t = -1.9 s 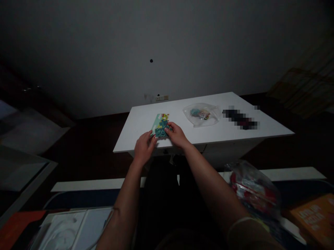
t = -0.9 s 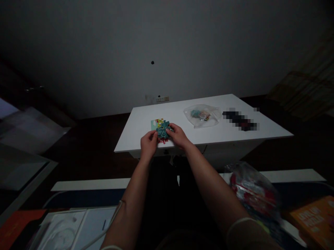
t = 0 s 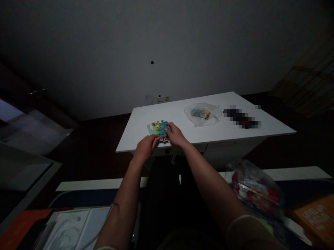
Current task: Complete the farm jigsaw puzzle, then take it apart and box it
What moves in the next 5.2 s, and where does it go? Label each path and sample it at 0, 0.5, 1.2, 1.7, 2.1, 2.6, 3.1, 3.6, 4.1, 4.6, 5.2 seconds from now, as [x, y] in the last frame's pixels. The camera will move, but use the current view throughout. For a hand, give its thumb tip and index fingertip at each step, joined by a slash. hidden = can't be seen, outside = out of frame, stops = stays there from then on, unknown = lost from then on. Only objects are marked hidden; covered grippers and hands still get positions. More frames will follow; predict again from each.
stack of teal-backed puzzle pieces: [163, 129] [169, 131] [167, 128] [173, 124] [172, 125] [172, 127] [171, 128] [170, 128] [174, 125] [174, 127] [197, 129]
green and yellow jigsaw section: [154, 128] [155, 129] [155, 128] [155, 128] [155, 128] [156, 133] [156, 132] [162, 136] [156, 133] stops
left hand: [158, 139]/[160, 137] [157, 136]/[158, 134] [155, 133]/[156, 135] [156, 127]/[158, 126] [168, 126]/[169, 124] [159, 149]/[161, 140] [160, 139]/[162, 138] [161, 129]/[163, 130] [170, 146]/[167, 135] unknown
right hand: [166, 129]/[165, 128] [172, 131]/[170, 128] [170, 129]/[168, 125] [176, 123]/[178, 119] [173, 126]/[174, 119] [172, 127]/[173, 120] [171, 129]/[172, 121] [172, 128]/[172, 121] [175, 126]/[177, 120] [175, 126]/[177, 120] [201, 128]/[204, 123]

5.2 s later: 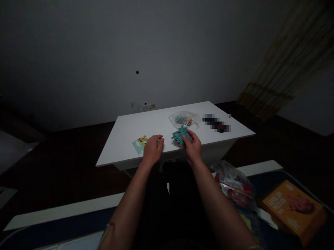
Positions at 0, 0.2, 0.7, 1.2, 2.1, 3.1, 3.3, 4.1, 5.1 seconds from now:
stack of teal-backed puzzle pieces: [181, 136] [191, 130] hidden hidden hidden hidden hidden hidden hidden
green and yellow jigsaw section: [141, 144] [141, 144] [141, 144] [141, 144] [140, 145] [147, 149] [146, 152] [163, 143] [199, 129]
left hand: [163, 140]/[164, 137] [183, 141]/[185, 134] [186, 137]/[186, 125] [185, 138]/[187, 126] [142, 157]/[141, 147] [144, 159]/[146, 148] [143, 158]/[146, 149] [156, 142]/[160, 143] [184, 127]/[184, 123]
right hand: [184, 136]/[186, 130] [194, 127]/[199, 125] unknown

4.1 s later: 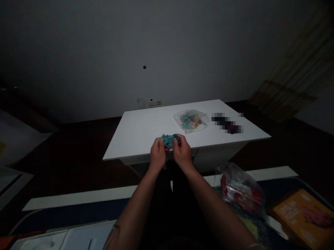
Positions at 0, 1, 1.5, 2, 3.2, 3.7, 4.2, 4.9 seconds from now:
green and yellow jigsaw section: [170, 141] [207, 130] hidden hidden hidden hidden hidden hidden
clear plastic bag of puzzle pieces: [192, 120] [195, 117] [193, 113] hidden [191, 117] [188, 115] [187, 109] [201, 118]
loose teal puzzle pieces: hidden [196, 139] [196, 139] [199, 136] [203, 130] hidden hidden hidden
left hand: [163, 140]/[167, 141] [192, 126]/[192, 121] [187, 111]/[188, 112] unknown
right hand: [175, 139]/[174, 136] [207, 129]/[209, 125] [189, 117]/[186, 115] [195, 146]/[193, 134] [209, 133]/[201, 125] unknown

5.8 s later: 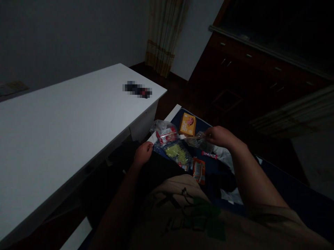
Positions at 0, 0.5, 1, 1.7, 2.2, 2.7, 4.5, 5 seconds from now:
clear plastic bag of puzzle pieces: [196, 141] [215, 154] [225, 159] [241, 164] [212, 157] [217, 156] [186, 147] [185, 148]
orange puzzle box: [188, 124] [188, 124] [188, 124] [188, 124] [188, 124] [188, 124] [188, 124] [189, 116]
left hand: [153, 148]/[155, 147] [153, 147]/[156, 147] [153, 146]/[155, 146] [153, 146]/[154, 146] [153, 146]/[154, 146] [153, 145]/[155, 146] [178, 163]/[182, 161] [172, 158]/[175, 156]
right hand: [208, 139]/[206, 139] [228, 153]/[229, 154] [240, 156]/[240, 158] [254, 158]/[252, 159] [223, 154]/[221, 155] [222, 151]/[219, 152] [182, 130]/[180, 132] unknown

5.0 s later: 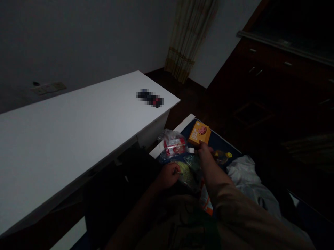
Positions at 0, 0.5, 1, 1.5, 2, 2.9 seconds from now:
orange puzzle box: [201, 134] [198, 131] [119, 106] [37, 133] [53, 145] [52, 146]
left hand: [177, 176]/[180, 174] [163, 164]/[166, 160] [131, 149]/[106, 129] [61, 162]/[28, 153] [16, 167]/[28, 158] [18, 170]/[40, 161]

